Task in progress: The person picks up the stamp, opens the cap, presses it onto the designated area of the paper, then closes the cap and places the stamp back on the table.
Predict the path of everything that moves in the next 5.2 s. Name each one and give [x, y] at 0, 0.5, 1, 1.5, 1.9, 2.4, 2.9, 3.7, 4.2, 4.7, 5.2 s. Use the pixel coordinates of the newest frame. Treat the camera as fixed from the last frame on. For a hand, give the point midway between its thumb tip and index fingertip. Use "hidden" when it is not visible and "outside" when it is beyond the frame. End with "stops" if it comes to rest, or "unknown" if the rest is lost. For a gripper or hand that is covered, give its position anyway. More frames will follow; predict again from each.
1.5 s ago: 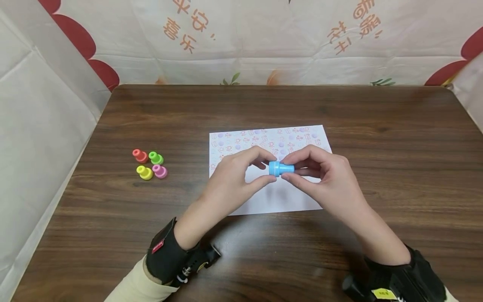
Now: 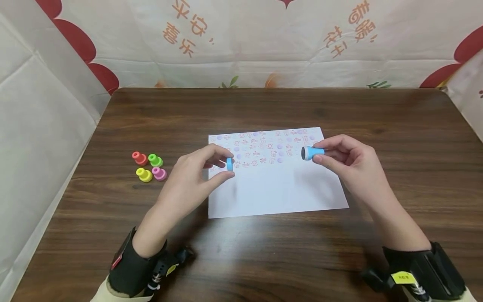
blue stamp body: [312, 153] [305, 147] [296, 151] [292, 156] [289, 156] [289, 156] [289, 157] [292, 156] [303, 145] [296, 154] [284, 160]
blue stamp cap: [229, 164] [228, 165] [229, 165] [229, 165] [231, 163] [237, 164] [243, 167] [239, 164] [244, 166] [253, 167] [257, 166]
left hand: [240, 166] [240, 166] [239, 167] [240, 167] [243, 166] [248, 167] [253, 169] [251, 167] [255, 169] [263, 169] [268, 168]
right hand: [322, 154] [311, 147] [302, 153] [298, 156] [296, 159] [297, 158] [297, 158] [300, 156] [311, 147] [303, 155] [292, 161]

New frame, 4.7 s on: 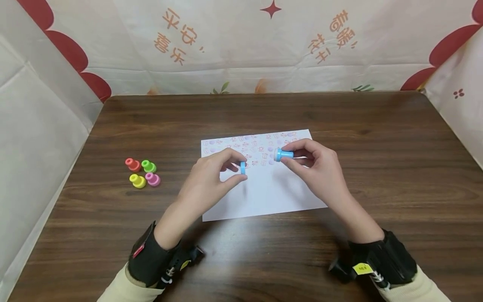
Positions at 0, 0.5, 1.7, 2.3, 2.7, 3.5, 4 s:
blue stamp body: [284, 155] [273, 161] [263, 170] [257, 174] [256, 175] [206, 152] hidden
blue stamp cap: [243, 168] [247, 168] [252, 171] [247, 175] [246, 176] [209, 157] hidden
left hand: [253, 170] [258, 169] [263, 171] [260, 176] [262, 179] [217, 154] unknown
right hand: [291, 155] [280, 162] [269, 171] [263, 174] [262, 174] [280, 168] unknown

